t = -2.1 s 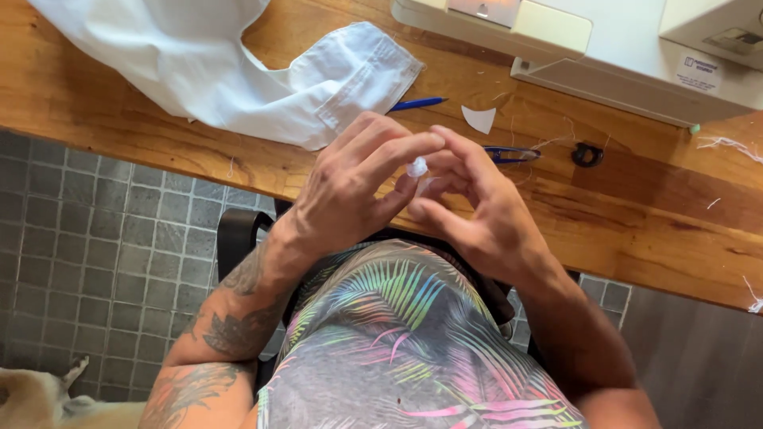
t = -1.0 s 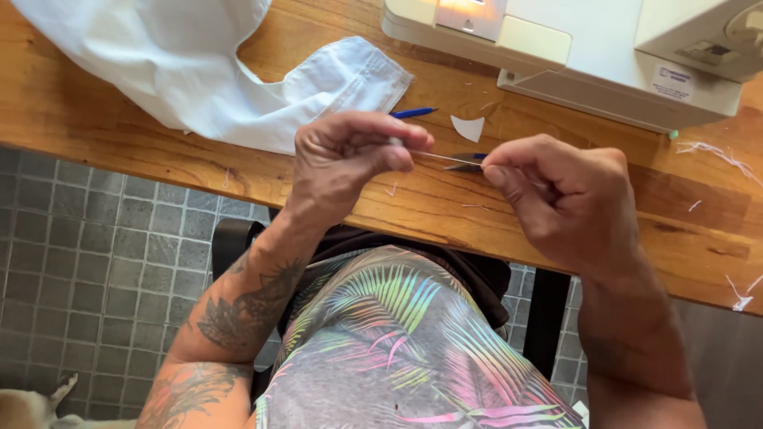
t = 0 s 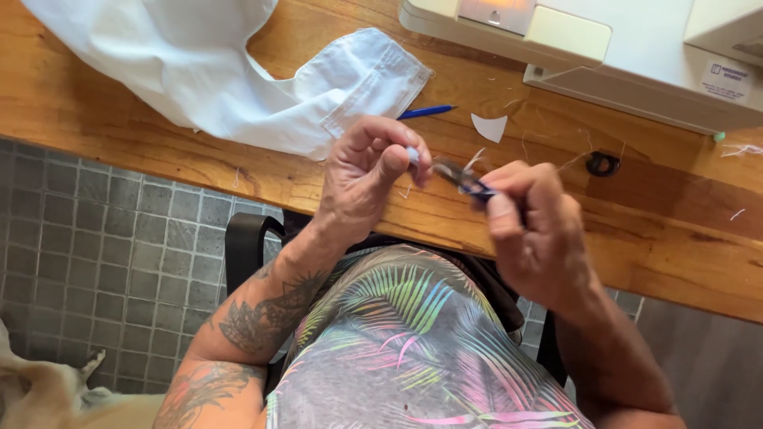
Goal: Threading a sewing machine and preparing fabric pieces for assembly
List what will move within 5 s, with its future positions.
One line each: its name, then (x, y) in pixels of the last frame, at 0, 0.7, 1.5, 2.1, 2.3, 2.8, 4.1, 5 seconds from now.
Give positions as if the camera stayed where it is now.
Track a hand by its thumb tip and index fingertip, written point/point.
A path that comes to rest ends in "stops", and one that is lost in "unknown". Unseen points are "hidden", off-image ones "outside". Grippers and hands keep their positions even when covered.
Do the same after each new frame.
small bobbin with white thread: (412, 155) (420, 171) (424, 170) (420, 175) (418, 174) (410, 169) (405, 164) (411, 160)
blue-handled thread snips: (472, 186) (474, 167) (485, 160) (483, 169) (489, 165) (482, 175) (484, 166) (477, 161)
left hand: (402, 162)/(410, 149) (414, 172)/(415, 159) (419, 171)/(419, 161) (416, 178)/(418, 168) (413, 179)/(416, 166) (405, 170)/(408, 159) (400, 164)/(404, 157) (405, 162)/(405, 153)
right hand: (499, 198)/(499, 191) (456, 206)/(468, 168) (453, 205)/(467, 165) (448, 208)/(468, 182) (459, 204)/(465, 183) (456, 215)/(458, 182) (444, 202)/(459, 171) (431, 197)/(458, 162)

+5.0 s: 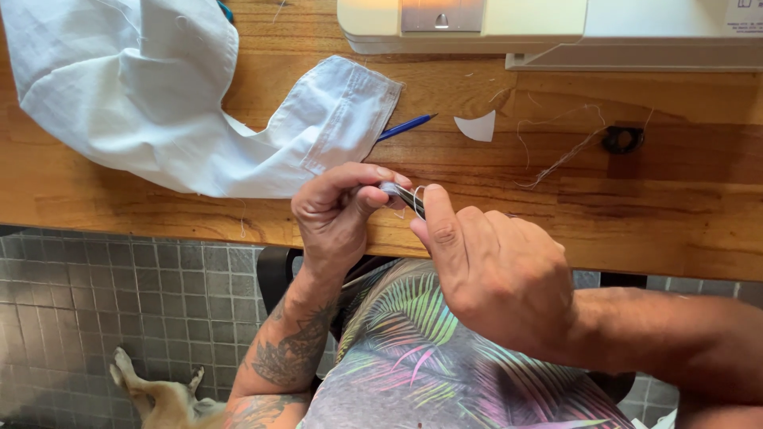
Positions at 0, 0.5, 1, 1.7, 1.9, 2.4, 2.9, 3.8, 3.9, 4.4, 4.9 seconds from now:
small bobbin with white thread: (387, 188) (385, 191) (384, 191) (392, 200) (393, 191) (396, 191) (397, 196) (399, 193) (400, 193) (396, 190) (404, 199)
blue-handled thread snips: (418, 206) (416, 207) (429, 204) (428, 209) (464, 205) (431, 212) (439, 213) (440, 206) (440, 206) (438, 210) (437, 215)
left hand: (380, 193)/(382, 181) (377, 194)/(383, 183) (376, 193)/(385, 179) (385, 200)/(392, 184) (383, 192)/(395, 178) (390, 195)/(396, 179) (389, 199)/(396, 184) (393, 197)/(400, 184) (393, 197)/(399, 184) (393, 193)/(399, 182) (399, 203)/(407, 188)
right hand: (410, 227)/(431, 185) (411, 227)/(429, 190) (428, 230)/(438, 188) (404, 223)/(433, 181) (449, 220)/(465, 176) (428, 231)/(440, 190) (441, 229)/(454, 212) (439, 225)/(448, 192) (437, 224)/(450, 197) (437, 227)/(445, 201) (436, 236)/(453, 207)

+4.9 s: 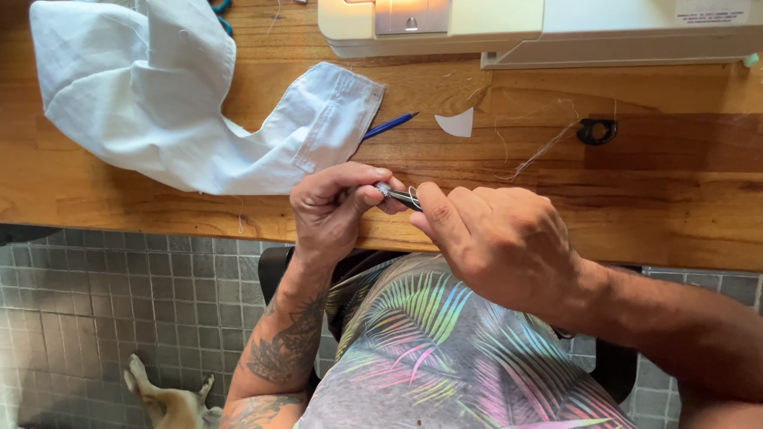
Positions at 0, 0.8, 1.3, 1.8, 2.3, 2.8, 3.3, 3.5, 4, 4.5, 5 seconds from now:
small bobbin with white thread: (383, 188) (383, 186) (389, 190) (393, 191) (396, 190) (399, 183) (405, 180) (407, 178) (435, 168) (462, 130) (499, 115)
blue-handled thread snips: (411, 201) (413, 201) (413, 201) (414, 199) (421, 196) (449, 180) (439, 196) (443, 181) (459, 155) (500, 115) (537, 99)
left hand: (377, 191)/(386, 179) (379, 191)/(386, 179) (385, 192)/(391, 182) (394, 194)/(395, 183) (398, 193)/(397, 183) (402, 192)/(396, 178) (404, 185)/(399, 166) (405, 178)/(395, 157) (421, 183)/(402, 169) (421, 190)/(415, 183) (398, 153)/(388, 139)
right hand: (410, 220)/(426, 194) (410, 220)/(422, 184) (413, 216)/(438, 199) (415, 215)/(432, 184) (421, 214)/(440, 187) (427, 203)/(434, 164) (425, 183)/(414, 174) (417, 184)/(418, 166) (437, 176)/(430, 165) (471, 138)/(461, 142) (523, 121)/(501, 128)

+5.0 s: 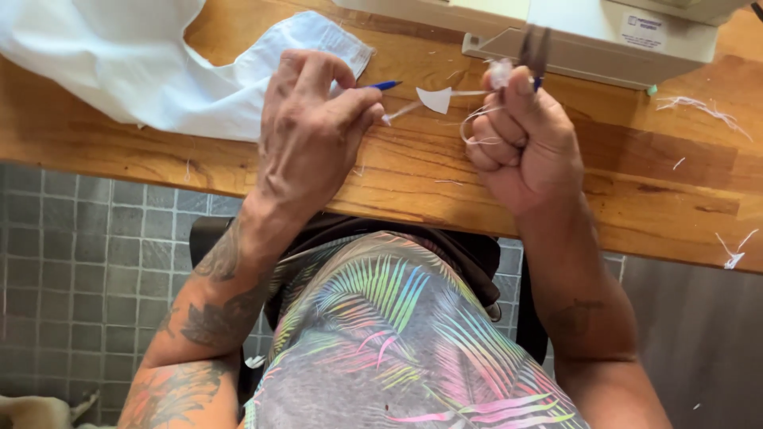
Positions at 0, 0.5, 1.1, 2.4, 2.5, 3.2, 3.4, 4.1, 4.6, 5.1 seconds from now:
small bobbin with white thread: (498, 74) (430, 99) hidden (413, 98) (395, 93) (399, 110) (409, 119) (410, 115) (411, 123) (410, 125)
blue-handled thread snips: (534, 62) (472, 93) (444, 81) (736, 56) (724, 65) (438, 123) (462, 116) (448, 136) (443, 134) (440, 136)
loose tangle of white thread: hidden hidden hidden (524, 90) (529, 89) (503, 105) stops
left hand: (392, 104)/(383, 89) (430, 99)/(429, 86) (392, 85)/(407, 50) (434, 113)/(448, 81) (424, 109)/(435, 62) (421, 117)/(410, 41) (421, 115)/(414, 108) (410, 118)/(409, 104) (410, 117)/(412, 115) (413, 118)/(414, 115)
right hand: (520, 80)/(496, 88) (445, 113)/(437, 122) (433, 68)/(434, 82) (689, 42)/(675, 67) (707, 44)/(679, 66) (402, 125)/(407, 109) (421, 114)/(420, 119) (433, 141)/(445, 130) (430, 133)/(450, 141) (430, 138)/(457, 139)

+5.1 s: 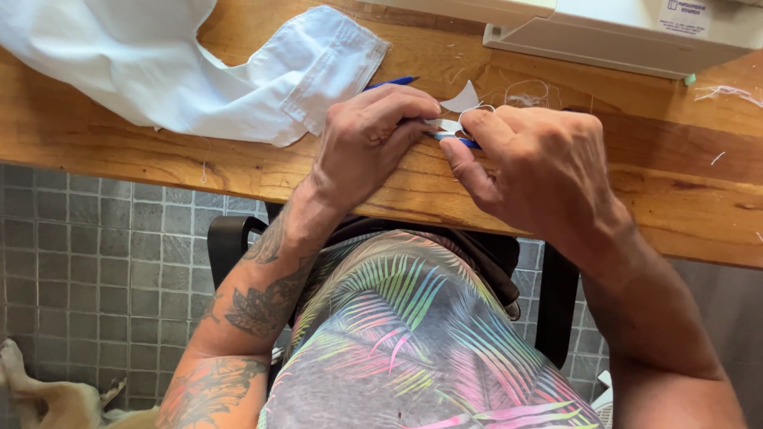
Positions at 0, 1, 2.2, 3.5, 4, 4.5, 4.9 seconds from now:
blue-handled thread snips: (460, 135) (476, 140) (454, 143) (465, 131) (470, 145) (454, 141) (442, 141)
right hand: (449, 137)/(478, 138) (467, 154)/(478, 141) (446, 154)/(479, 169) (460, 140)/(476, 148) (461, 149)/(475, 142) (449, 146)/(477, 162) (437, 150)/(462, 165)

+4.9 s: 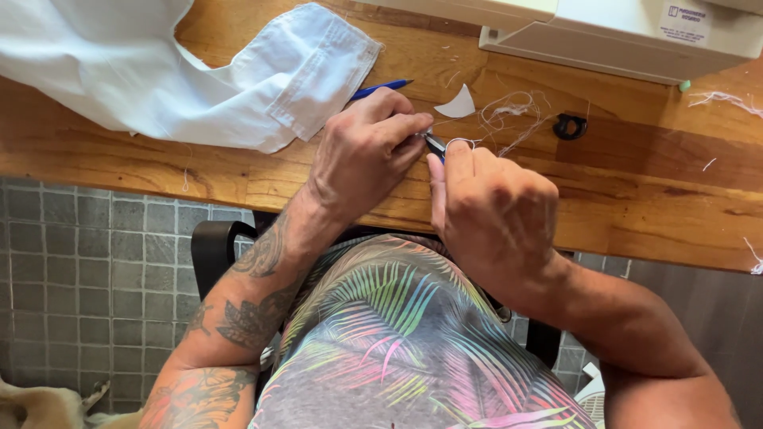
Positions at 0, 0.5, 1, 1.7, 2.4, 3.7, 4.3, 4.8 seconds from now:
small bobbin with white thread: (426, 132) (427, 129) (430, 131) (423, 133) (426, 132) (441, 137) (425, 136) (429, 129)
blue-handled thread snips: (439, 149) (463, 143) (450, 151) (437, 150) (454, 144) (478, 109) (504, 121) (586, 118)
left hand: (423, 125)/(429, 120) (431, 123)/(429, 117) (428, 122)/(433, 119) (424, 123)/(419, 126) (428, 122)/(427, 122) (441, 142)/(450, 133) (432, 138)/(434, 114) (432, 134)/(429, 126)
right hand: (433, 158)/(459, 174) (457, 150)/(483, 173) (446, 156)/(469, 170) (432, 160)/(457, 177) (452, 149)/(476, 172) (445, 121)/(441, 125) (473, 121)/(469, 121) (563, 116)/(571, 99)

